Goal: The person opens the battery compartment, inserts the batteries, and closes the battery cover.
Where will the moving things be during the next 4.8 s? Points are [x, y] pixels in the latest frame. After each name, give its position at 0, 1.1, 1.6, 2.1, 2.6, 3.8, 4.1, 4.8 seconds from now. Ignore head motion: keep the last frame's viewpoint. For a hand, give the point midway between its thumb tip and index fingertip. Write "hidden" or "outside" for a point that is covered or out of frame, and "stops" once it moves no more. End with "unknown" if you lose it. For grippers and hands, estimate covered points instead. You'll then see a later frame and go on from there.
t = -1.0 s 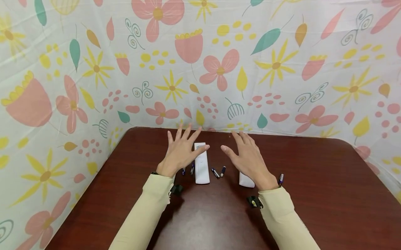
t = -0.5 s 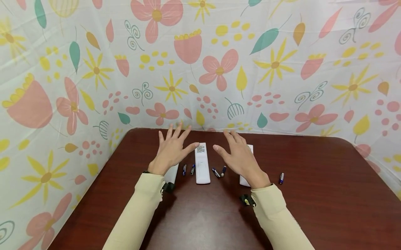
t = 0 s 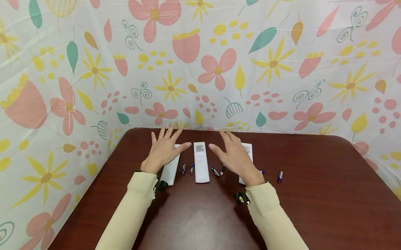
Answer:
white remote control: [171, 165] [171, 165] [171, 165] [171, 165] [175, 165] [179, 165] [179, 163] [180, 160]
left hand: [192, 135] [181, 142] [181, 144] [181, 149] [181, 150] [180, 148] [178, 146] [177, 141]
right hand: [222, 137] [208, 138] [201, 142] [195, 144] [192, 143] [193, 144] [190, 147] [184, 154]

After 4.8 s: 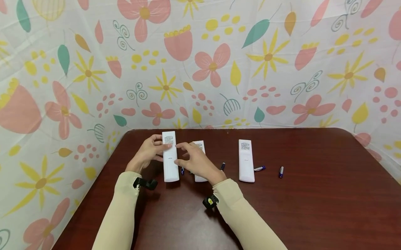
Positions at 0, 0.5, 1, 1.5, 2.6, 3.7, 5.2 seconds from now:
white remote control: [170, 157] [171, 155] [173, 155] [173, 155] [173, 151] [175, 147] [170, 144]
white battery cover: [171, 169] [173, 168] [174, 169] [174, 168] [175, 163] [177, 160] [180, 170]
left hand: [175, 141] [176, 139] [177, 140] [176, 139] [175, 131] [174, 129] [169, 127]
right hand: [181, 154] [179, 159] [179, 161] [180, 162] [181, 158] [183, 153] [186, 164]

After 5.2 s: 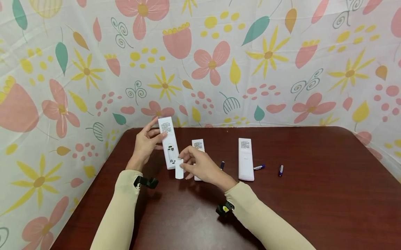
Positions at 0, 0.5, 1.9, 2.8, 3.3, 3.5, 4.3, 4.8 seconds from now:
white battery cover: [179, 169] [185, 180] [189, 193] [190, 197] stops
right hand: [186, 163] [192, 174] [195, 188] [195, 190] [189, 172] [189, 166] [187, 165] [186, 165]

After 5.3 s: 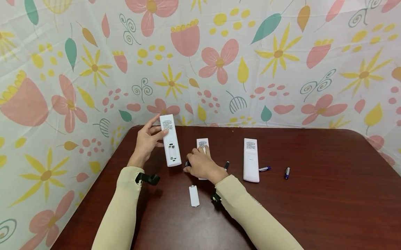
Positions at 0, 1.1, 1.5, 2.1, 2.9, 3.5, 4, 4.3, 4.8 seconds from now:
blue and silver battery: [187, 165] [187, 166] [187, 166] [185, 165] [183, 155] [182, 151] [181, 151] [181, 151] [180, 155]
right hand: [193, 165] [192, 168] [192, 168] [190, 166] [189, 156] [187, 151] [186, 153] [186, 152] [185, 156]

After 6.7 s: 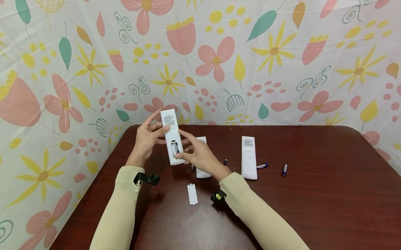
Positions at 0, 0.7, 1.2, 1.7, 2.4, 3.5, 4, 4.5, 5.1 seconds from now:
blue and silver battery: [192, 167] [192, 167] [192, 167] [192, 167] [192, 167] [194, 163] [191, 161] [188, 157] [189, 150]
right hand: [183, 143] [184, 141] [184, 141] [186, 143] [195, 154] [197, 165] [196, 162] [192, 154] [195, 146]

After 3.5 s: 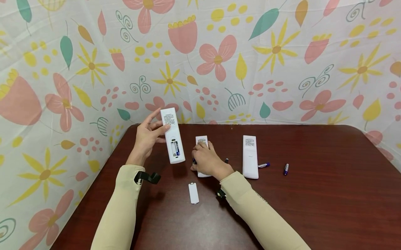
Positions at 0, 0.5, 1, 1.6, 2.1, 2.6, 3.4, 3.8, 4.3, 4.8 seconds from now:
white remote control: [173, 136] [173, 136] [173, 136] [173, 136] [176, 136] [178, 137] [179, 137] stops
blue and silver battery: [177, 149] [177, 149] [177, 148] [178, 149] [179, 149] [182, 150] [183, 153] stops
blue and silver battery: [195, 162] [192, 160] [189, 156] [190, 149] [188, 145] [185, 144] [181, 147] [181, 149] [180, 150] [182, 152]
left hand: [171, 116] [172, 117] [171, 116] [172, 116] [174, 117] [176, 117] [178, 118] stops
right hand: [198, 165] [197, 161] [193, 153] [196, 145] [193, 141] [190, 142] [186, 145] [185, 148] [186, 142] [191, 131]

